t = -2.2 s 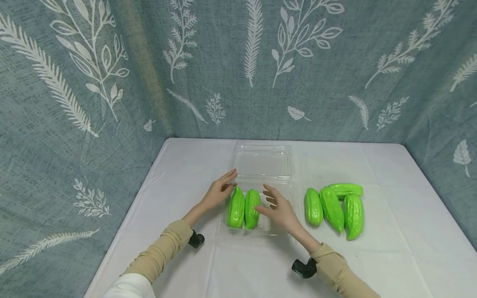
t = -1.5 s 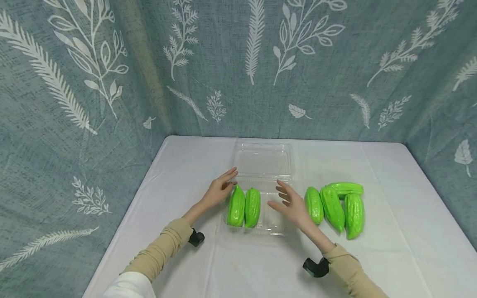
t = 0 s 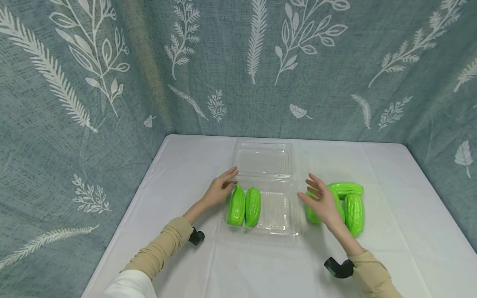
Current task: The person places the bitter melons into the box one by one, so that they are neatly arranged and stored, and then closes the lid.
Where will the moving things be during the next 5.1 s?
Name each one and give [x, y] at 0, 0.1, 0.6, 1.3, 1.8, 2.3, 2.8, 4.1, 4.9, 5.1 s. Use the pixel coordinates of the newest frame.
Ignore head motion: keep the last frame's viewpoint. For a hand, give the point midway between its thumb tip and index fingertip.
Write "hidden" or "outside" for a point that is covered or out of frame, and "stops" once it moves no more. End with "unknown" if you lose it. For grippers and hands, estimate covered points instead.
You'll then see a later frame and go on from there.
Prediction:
green bitter melon: [355, 214] [355, 214] [355, 214] [355, 214] [355, 214] [355, 214] hidden [354, 216] [358, 211] [361, 207]
right hand: [293, 181] [296, 181] [317, 181] [341, 184] [351, 189] [348, 198] unknown

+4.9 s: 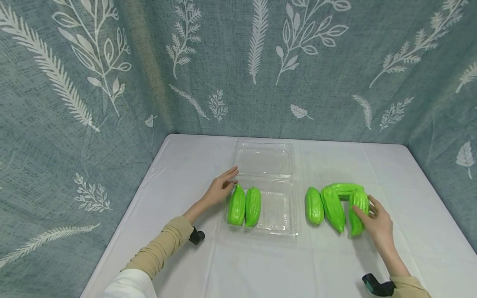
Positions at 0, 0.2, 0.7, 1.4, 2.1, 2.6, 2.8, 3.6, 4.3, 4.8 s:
green bitter melon: [359, 212] [362, 207] [366, 200] [360, 195] [347, 192] [337, 190] [335, 189] [321, 187] [307, 187] [296, 191]
right hand: [350, 199] [354, 195] [360, 189] [354, 184] [341, 180] [331, 180] [329, 179] [315, 176] [299, 175] [288, 178]

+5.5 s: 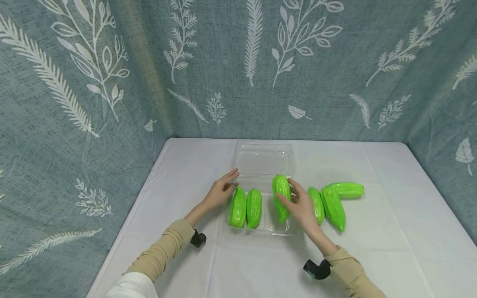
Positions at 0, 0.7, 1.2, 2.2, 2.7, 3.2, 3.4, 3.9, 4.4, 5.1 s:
green bitter melon: [282, 197] [271, 204] [270, 206] stops
right hand: [273, 185] [263, 190] [261, 193] [263, 200] [262, 200] [262, 200] [262, 200] [262, 198] [262, 194] [262, 192]

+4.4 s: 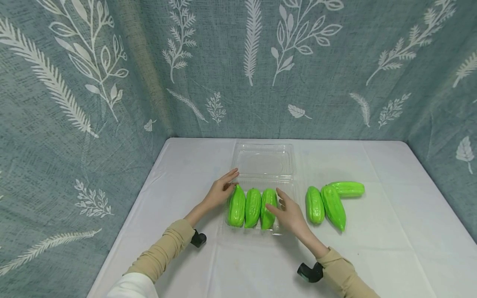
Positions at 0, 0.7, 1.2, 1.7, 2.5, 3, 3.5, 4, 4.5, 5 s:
right hand: [262, 194] [262, 191] [271, 189] [285, 183] [307, 177] [318, 178] [330, 180] [329, 188] [325, 196] [323, 198]

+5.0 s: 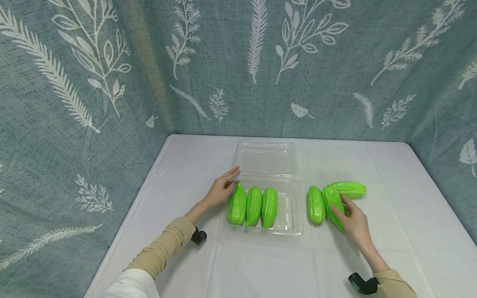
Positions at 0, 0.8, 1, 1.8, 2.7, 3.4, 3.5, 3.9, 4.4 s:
green bitter melon: [335, 208] [335, 208] [335, 208] [338, 202] [344, 186] [341, 182] [341, 182] [337, 179] [329, 176]
right hand: [325, 198] [325, 199] [325, 199] [329, 193] [336, 178] [336, 174] [334, 174] [330, 172] [322, 169]

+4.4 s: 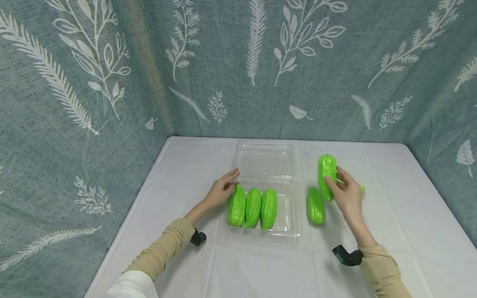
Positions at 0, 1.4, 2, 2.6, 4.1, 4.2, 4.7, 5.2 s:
green bitter melon: [327, 177] [304, 180] [295, 183] [289, 189] [281, 202] [281, 202] [285, 208] [285, 208]
right hand: [321, 170] [297, 172] [288, 176] [282, 181] [271, 196] stops

